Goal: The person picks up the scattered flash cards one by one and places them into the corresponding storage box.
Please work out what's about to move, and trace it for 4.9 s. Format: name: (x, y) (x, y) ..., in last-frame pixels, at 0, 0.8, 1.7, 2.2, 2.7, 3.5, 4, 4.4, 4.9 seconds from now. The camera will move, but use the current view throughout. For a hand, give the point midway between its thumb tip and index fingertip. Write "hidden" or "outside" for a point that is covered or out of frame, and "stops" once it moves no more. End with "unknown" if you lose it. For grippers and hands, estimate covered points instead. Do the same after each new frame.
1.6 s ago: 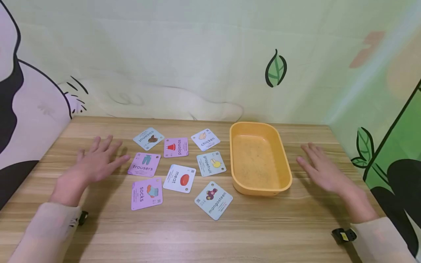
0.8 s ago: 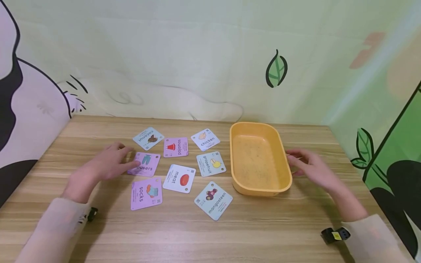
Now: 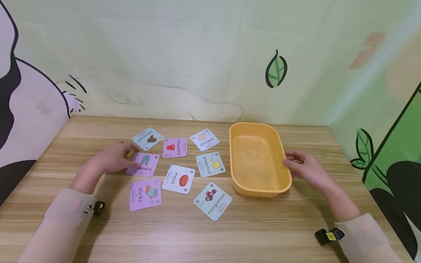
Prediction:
purple trousers flash card: (143, 164) (143, 164) (141, 162) (141, 161) (144, 157) (157, 153) (169, 152) (179, 154) (192, 156)
left hand: (144, 157) (143, 158) (140, 154) (138, 151) (138, 148) (149, 146) (160, 146) (168, 147) (180, 150)

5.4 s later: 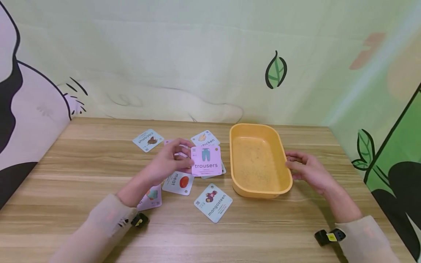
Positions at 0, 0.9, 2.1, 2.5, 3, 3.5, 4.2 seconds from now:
purple trousers flash card: (207, 161) (227, 162) (240, 169) (248, 176) stops
left hand: (193, 153) (213, 154) (227, 152) (224, 152) (208, 152) (190, 144) (166, 138)

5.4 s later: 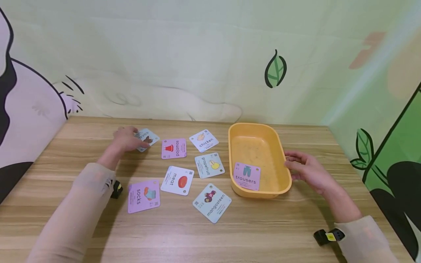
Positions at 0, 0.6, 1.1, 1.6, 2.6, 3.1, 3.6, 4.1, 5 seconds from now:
light blue coconut flash card: (145, 139) (145, 139) (143, 140) (139, 140) (142, 136) (150, 137) (164, 139) (184, 145) (214, 157)
left hand: (146, 138) (145, 142) (143, 138) (137, 138) (139, 135) (146, 134) (159, 137) (178, 142) (205, 151)

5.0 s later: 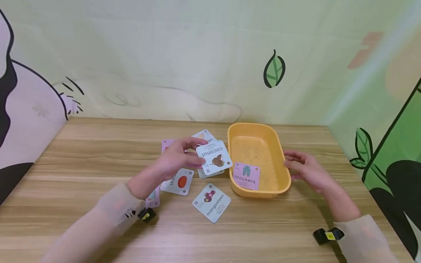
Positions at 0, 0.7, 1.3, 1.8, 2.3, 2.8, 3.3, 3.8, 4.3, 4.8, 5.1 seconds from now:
light blue coconut flash card: (214, 157) (228, 164) (249, 172) stops
left hand: (205, 151) (219, 156) (225, 155) (211, 153) (190, 150) (177, 143) (169, 141) (167, 143) stops

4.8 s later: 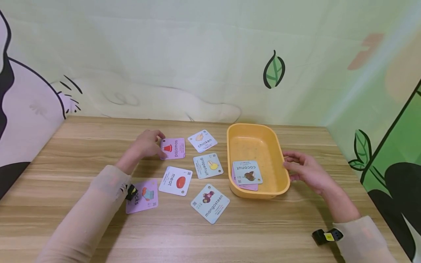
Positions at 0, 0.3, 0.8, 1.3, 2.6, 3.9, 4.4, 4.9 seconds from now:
purple pajamas flash card: (172, 148) (173, 148) (174, 148) (175, 148) (176, 142) (208, 152) (228, 159) (234, 161)
left hand: (167, 145) (168, 145) (169, 144) (170, 143) (169, 137) (198, 145) (216, 152) (222, 153)

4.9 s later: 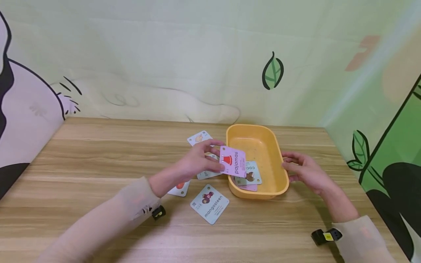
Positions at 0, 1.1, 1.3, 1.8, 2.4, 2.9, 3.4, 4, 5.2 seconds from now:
purple pajamas flash card: (233, 161) (236, 167) (237, 167) (242, 173) stops
left hand: (221, 154) (229, 156) (230, 156) (228, 152) (206, 155) (187, 162) (170, 173) (154, 187) (151, 186)

